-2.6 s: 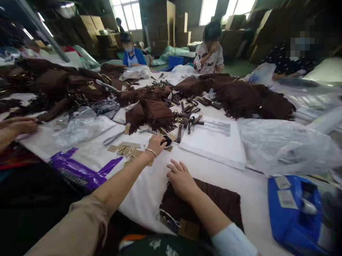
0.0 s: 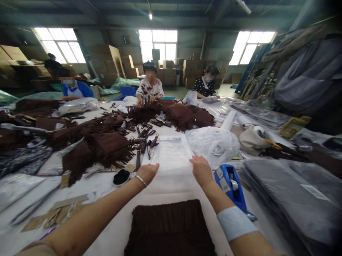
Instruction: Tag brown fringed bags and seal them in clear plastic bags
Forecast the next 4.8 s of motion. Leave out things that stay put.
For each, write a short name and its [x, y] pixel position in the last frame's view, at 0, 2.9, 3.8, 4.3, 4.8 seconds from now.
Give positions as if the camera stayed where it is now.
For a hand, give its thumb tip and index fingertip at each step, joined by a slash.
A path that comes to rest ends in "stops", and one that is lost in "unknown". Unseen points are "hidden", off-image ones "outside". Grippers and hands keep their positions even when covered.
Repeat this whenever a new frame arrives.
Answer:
brown fringed bag: [168, 229] [174, 237] [173, 220] [170, 224] [172, 217]
clear plastic bag: [174, 162] outside [175, 234] [173, 239] [175, 235]
left hand: [155, 171]/[157, 168] outside [137, 255]/[146, 233] outside/[146, 242] outside
right hand: [195, 164]/[189, 160] outside outside/[171, 246] unknown

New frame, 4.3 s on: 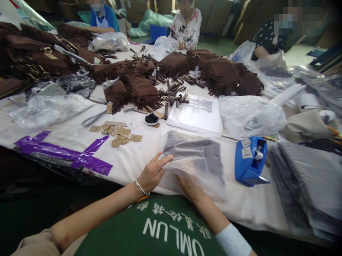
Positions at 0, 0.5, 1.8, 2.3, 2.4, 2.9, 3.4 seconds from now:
brown fringed bag: [192, 155] [192, 154] [189, 144] [186, 146] [186, 146] [187, 145] [197, 146]
clear plastic bag: [192, 164] [192, 164] [188, 157] [185, 155] [184, 152] [187, 152] [195, 159]
small white packet: hidden hidden hidden hidden hidden [256, 127] [239, 184]
left hand: [164, 167]/[173, 158] [153, 181]/[170, 169] [191, 161]/[199, 160] [182, 162]/[194, 161] [182, 163]/[193, 161] [183, 160]/[196, 158] [205, 200]/[213, 197]

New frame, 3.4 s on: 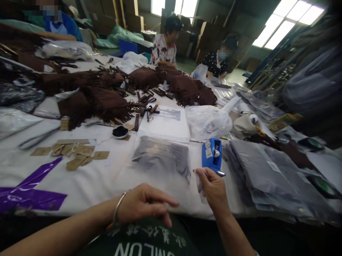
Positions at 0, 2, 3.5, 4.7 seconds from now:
brown fringed bag: [161, 156] [162, 159] [160, 167] [163, 168]
left hand: [168, 209]/[177, 203] [120, 198]/[142, 187] [122, 169]/[121, 175] [154, 171]/[152, 170]
right hand: [199, 171]/[196, 174] [175, 194]/[173, 181] [189, 187]/[188, 189] [227, 171]/[221, 169]

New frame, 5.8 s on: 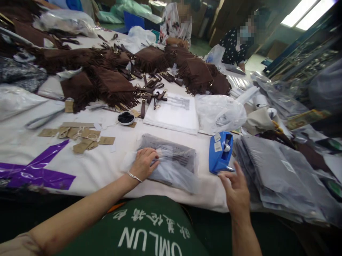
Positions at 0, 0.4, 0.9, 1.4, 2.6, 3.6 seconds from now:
brown fringed bag: [168, 159] [165, 160] [165, 159] [165, 159] [161, 158] [161, 158]
clear plastic bag: [167, 164] [164, 163] [163, 162] [164, 162] [159, 164] [159, 164]
strip of clear tape: [227, 171] [175, 156] [177, 164] [176, 163] [168, 172] [158, 176]
left hand: [158, 162]/[157, 160] [158, 162]/[158, 160] [158, 162]/[158, 160] [158, 162]/[158, 160] [170, 176]/[167, 179] [156, 185]/[160, 185]
right hand: [221, 175]/[234, 162] [179, 165]/[176, 148] [180, 169]/[183, 170] [178, 169]/[184, 162] [174, 179]/[176, 166] [160, 178]/[160, 181]

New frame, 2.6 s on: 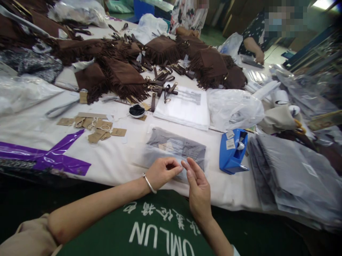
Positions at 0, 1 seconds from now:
strip of clear tape: [182, 166] [172, 168]
left hand: [184, 169]/[180, 172] [170, 177]/[173, 177]
right hand: [188, 173]/[190, 160] [175, 171]/[174, 174]

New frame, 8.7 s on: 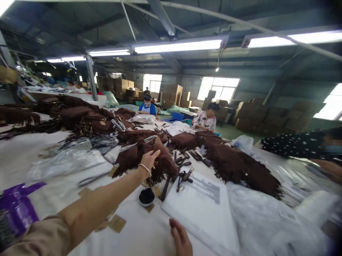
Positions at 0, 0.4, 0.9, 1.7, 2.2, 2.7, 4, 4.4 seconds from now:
brown fringed bag with wrist strap: [158, 155] outside outside outside outside outside outside outside
left hand: [161, 152]/[161, 155] outside outside outside outside outside outside outside

